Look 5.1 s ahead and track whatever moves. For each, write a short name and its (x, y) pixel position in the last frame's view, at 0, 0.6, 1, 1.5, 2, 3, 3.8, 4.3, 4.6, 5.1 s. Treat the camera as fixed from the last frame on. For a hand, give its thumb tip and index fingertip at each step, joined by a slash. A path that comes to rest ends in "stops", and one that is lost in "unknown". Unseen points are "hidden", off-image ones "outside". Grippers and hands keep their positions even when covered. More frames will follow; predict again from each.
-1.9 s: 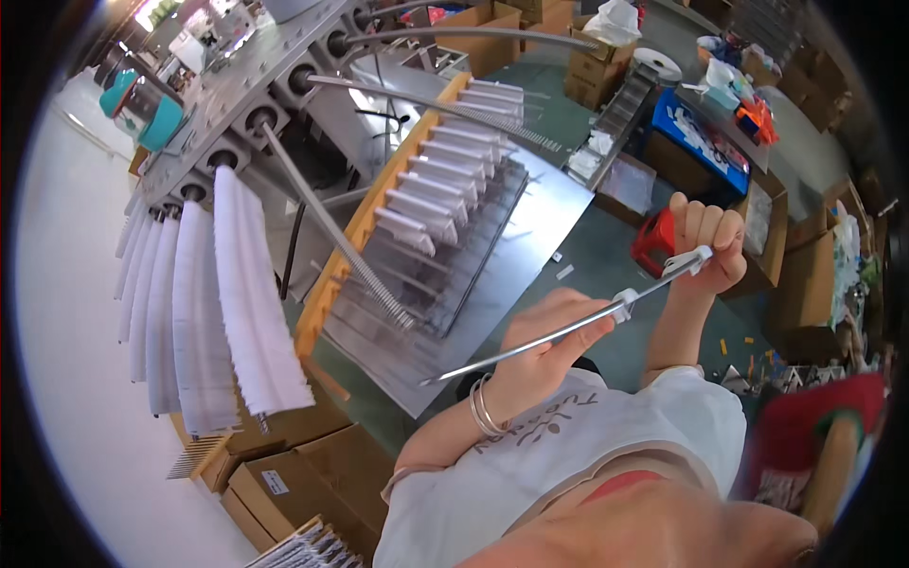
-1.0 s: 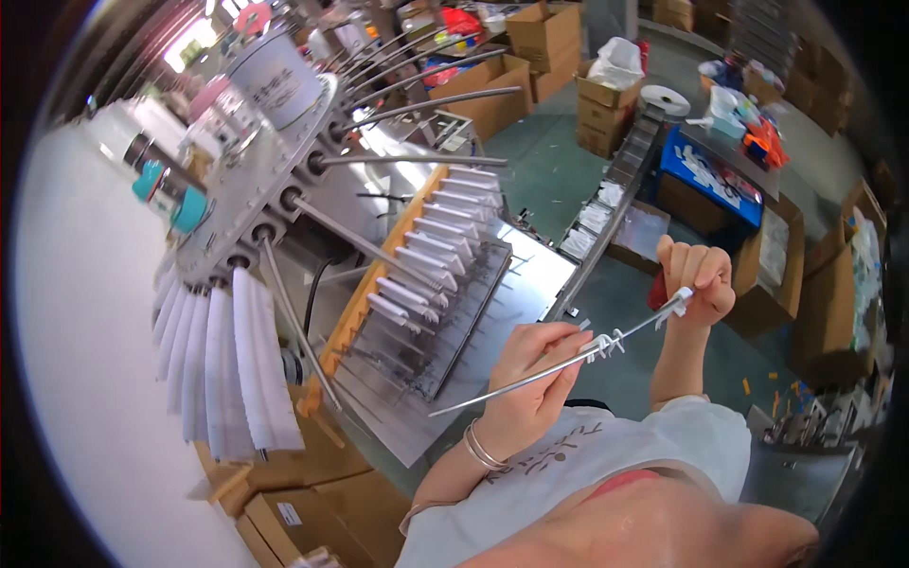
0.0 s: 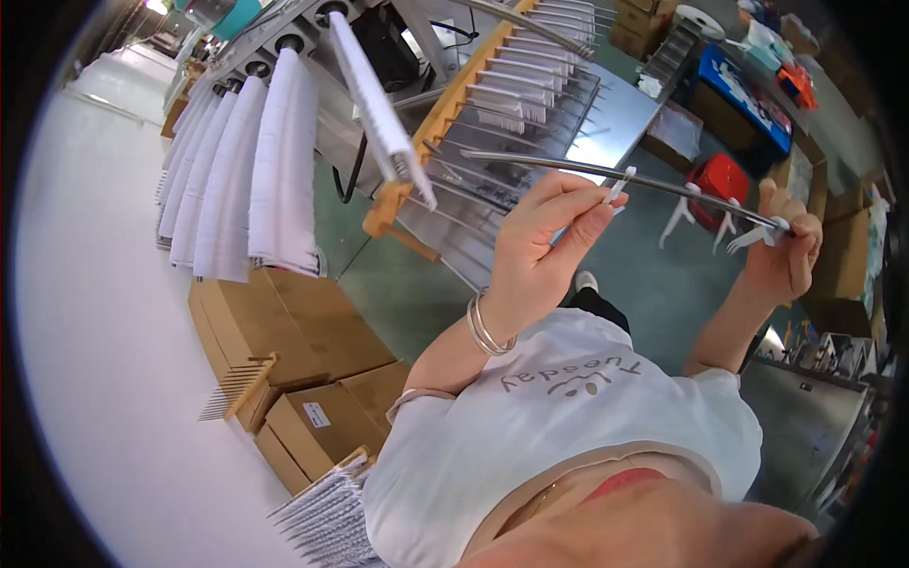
long thin metal rod: (639, 180) (715, 176) (714, 192) (724, 194) (664, 150) (631, 158) (614, 155) (595, 157) (621, 152) (596, 152)
row of white plastic pieces: hidden hidden hidden hidden hidden (627, 181) (640, 189) (587, 178) (617, 175) (573, 163)
single white plastic piece: (621, 185) (553, 88) (532, 92) hidden hidden hidden hidden hidden hidden hidden
left hand: (606, 219)/(618, 198) (544, 141)/(572, 138) (518, 138)/(553, 143) (529, 174)/(562, 186) (509, 161)/(510, 152) (477, 154)/(468, 140) (435, 136)/(438, 126) (497, 154)/(495, 143) (499, 159)/(485, 144) (481, 147)/(457, 126)
right hand: (808, 248)/(798, 233) (847, 336)/(841, 323) (841, 338)/(835, 325) (841, 330)/(834, 318) (759, 244)/(754, 226) (729, 221)/(709, 199) (737, 223)/(720, 204) (703, 210)/(686, 192) (743, 217)/(725, 199) (687, 188)/(669, 174)

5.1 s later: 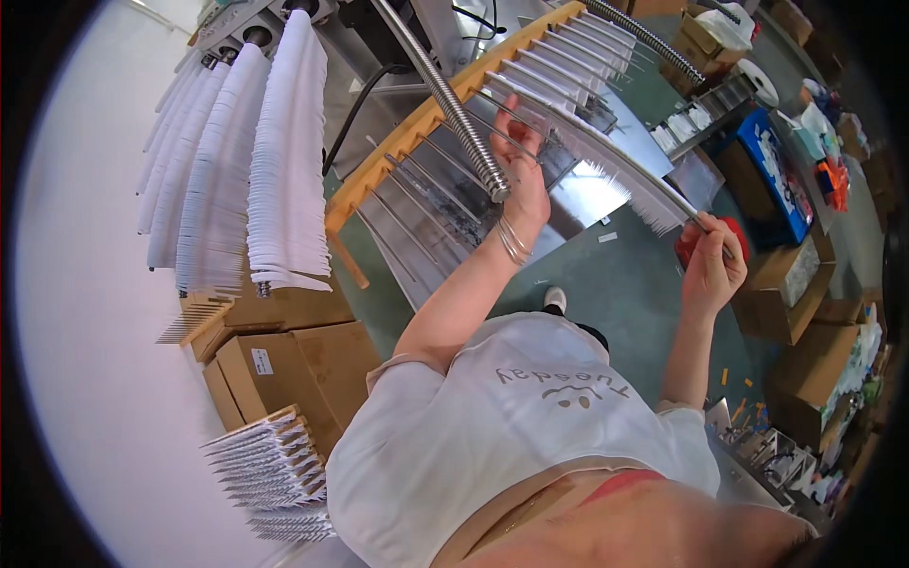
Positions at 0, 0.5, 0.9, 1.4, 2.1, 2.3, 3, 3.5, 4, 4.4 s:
long thin metal rod: (646, 175) (687, 200) (753, 238) (807, 275) (750, 201) (747, 153) (769, 235) (782, 274) (766, 260) (757, 269)
row of white plastic pieces: (625, 177) (692, 222) (745, 254) (779, 299) (716, 240) (710, 190) (596, 20) stops
left hand: (534, 129)/(513, 101) (593, 161)/(592, 139) (647, 174)/(660, 143) (676, 169)/(711, 121) (569, 76)/(572, 10) (564, 89)/(534, 21) (673, 161)/(651, 127) (681, 125)/(665, 117) (680, 151)/(671, 145) (672, 280)/(662, 270)
right hand: (720, 238)/(707, 220) (775, 300)/(767, 286) (834, 374)/(827, 355) (827, 472)/(824, 460) (761, 472)/(782, 446) (773, 408)/(799, 370) (763, 417)/(795, 303) (770, 520)/(794, 466) (778, 499)/(797, 459) (789, 430)/(792, 408)

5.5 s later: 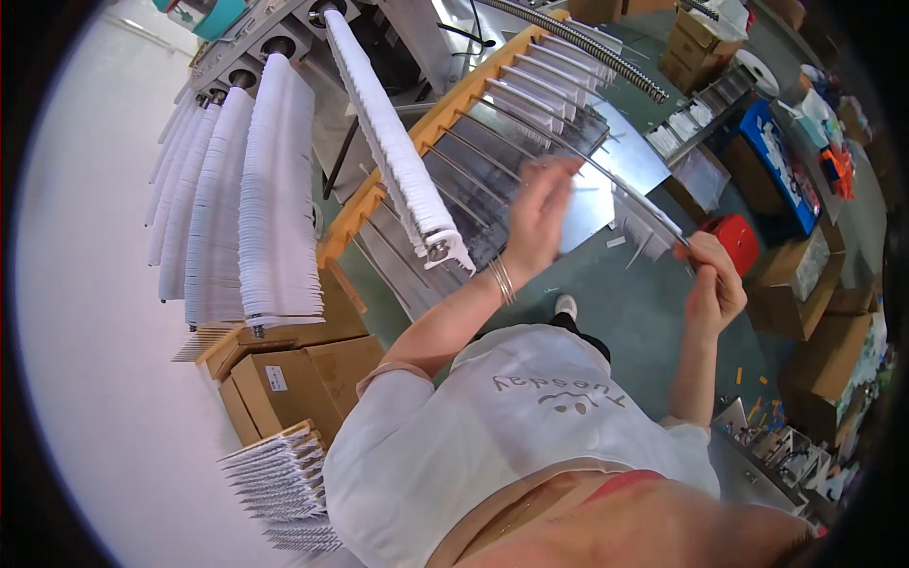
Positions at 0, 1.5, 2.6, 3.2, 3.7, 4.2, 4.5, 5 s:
long thin metal rod: (632, 192) (621, 175) (758, 240) (772, 258) (709, 213) (595, 81) (674, 179) (761, 248)
row of white plastic pieces: (642, 224) (593, 170) (735, 262) (735, 276) (676, 240) (541, 80) (489, 71) (489, 71)
left hand: (562, 177)/(565, 162) (504, 136)/(490, 110) (604, 159)/(631, 130) (547, 155)/(582, 100) (497, 115)/(501, 43) (536, 158)/(472, 101) (587, 202)/(541, 155) (606, 143)/(574, 150)
right hand: (701, 272)/(691, 246) (705, 242)/(691, 225) (843, 403)/(842, 379) (823, 466)/(825, 434) (777, 466)/(802, 415) (692, 222)/(713, 184) (711, 317)/(736, 247) (787, 495)/(806, 438)

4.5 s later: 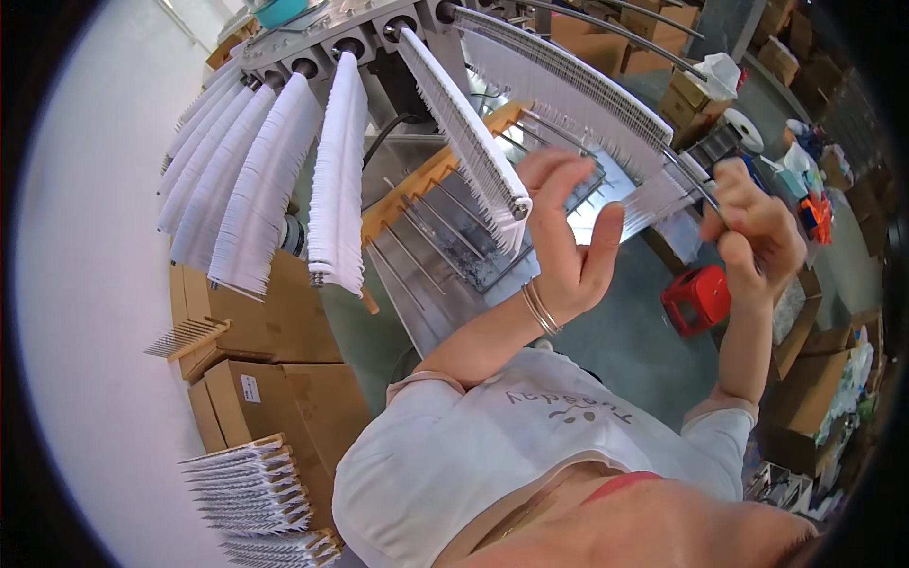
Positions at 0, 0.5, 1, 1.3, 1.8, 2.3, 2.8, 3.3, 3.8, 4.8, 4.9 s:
long thin metal rod: (689, 177) (747, 254) (737, 247) (743, 258) (651, 220) (626, 204) (644, 212) (651, 208) (637, 194) (699, 206) (717, 205)
row of white plastic pieces: hidden hidden hidden hidden hidden hidden (671, 243) (644, 217) (625, 201) (692, 219) (706, 219)
left hand: (616, 203)/(586, 158) (631, 159)/(611, 157) (647, 187)/(637, 185) (614, 259)/(601, 258) (510, 134)/(499, 131) (599, 221)/(589, 198) (477, 139)/(481, 132) (552, 174)/(553, 162) (503, 142)/(497, 128) (595, 169)/(597, 144) (603, 166)/(604, 139)
right hand: (725, 279)/(736, 228) (803, 455)/(808, 405) (795, 440)/(801, 401) (804, 399)/(799, 373) (706, 269)/(698, 256) (681, 256)/(674, 243) (717, 277)/(708, 262) (718, 273)/(706, 259) (702, 250)/(689, 236) (813, 290)/(799, 273) (824, 293)/(810, 274)

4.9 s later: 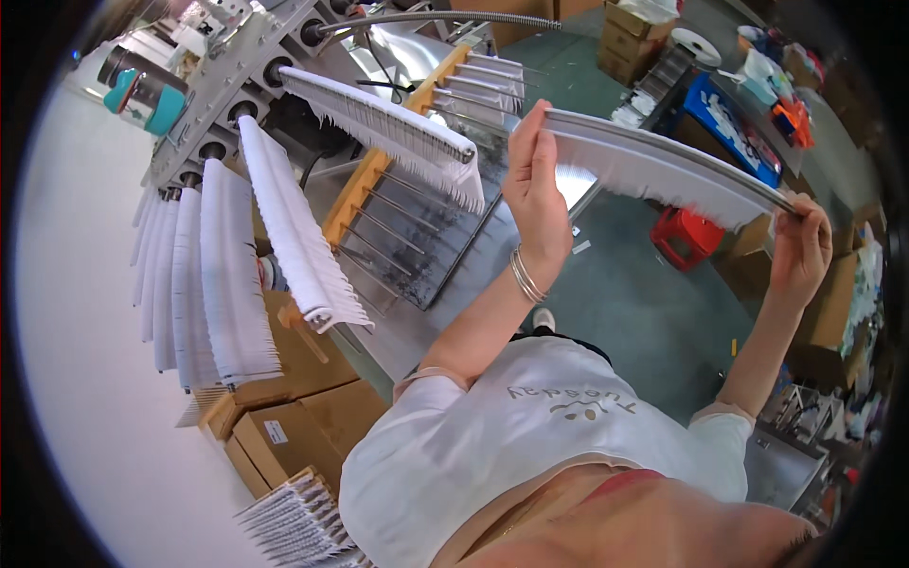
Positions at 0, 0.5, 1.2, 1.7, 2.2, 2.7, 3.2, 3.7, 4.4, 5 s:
long thin metal rod: (679, 151) (718, 108) (642, 81) (473, 55) (672, 100) (702, 121) (679, 119) (621, 159) (586, 162) (596, 172)
row of white plastic pieces: (668, 173) (701, 127) (638, 111) (424, 81) (440, 68) stops
left hand: (541, 137)/(537, 106) (550, 89)/(564, 47) (467, 87)/(445, 42) (479, 144)/(420, 118) (568, 81)/(547, 84) (544, 74)/(541, 78) (660, 193)/(635, 179) (449, 140)/(433, 140) (477, 125)/(462, 128) (564, 181)/(541, 158)
right hand: (817, 223)/(798, 204) (856, 242)/(846, 213) (814, 244)/(800, 191) (603, 121)/(588, 76) (808, 232)/(766, 159) (836, 293)/(812, 220) (823, 258)/(807, 224) (704, 198)/(692, 183) (665, 193)/(655, 182) (690, 207)/(673, 196)

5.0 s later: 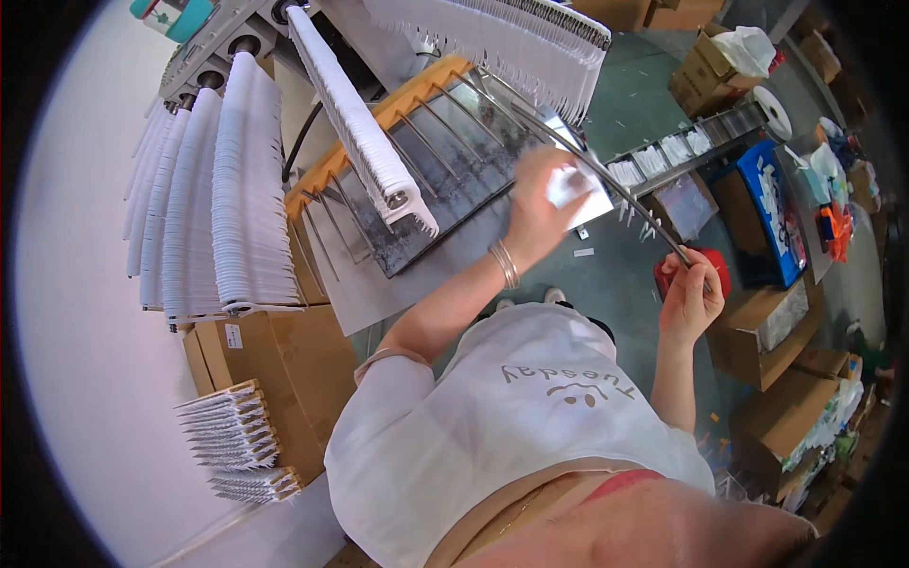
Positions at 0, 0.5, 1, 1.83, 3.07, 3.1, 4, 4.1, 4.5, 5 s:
long thin metal rod: (625, 196) (651, 179) (642, 166) (627, 140) (762, 193) (762, 194) (784, 95) (780, 87) (751, 69) (755, 83)
row of white plastic pieces: hidden (663, 216) (632, 183) (594, 133) (742, 213) (743, 213) (777, 107) (775, 102) (742, 87) (744, 99)
left hand: (588, 192)/(573, 161) (480, 86)/(484, 77) (562, 138)/(568, 133) (504, 76)/(510, 67) (647, 102)/(653, 92) (650, 101)/(656, 90) (724, 42)/(719, 25) (723, 34)/(716, 16) (754, 117)/(751, 106) (754, 115)/(757, 110)
right hand: (704, 273)/(693, 253) (710, 254)/(708, 236) (710, 246)/(699, 228) (690, 205)/(676, 188) (840, 326)/(836, 306) (839, 327)/(835, 307) (848, 183)/(844, 170) (846, 177)/(841, 163) (841, 174)/(836, 160) (841, 191)/(837, 178)

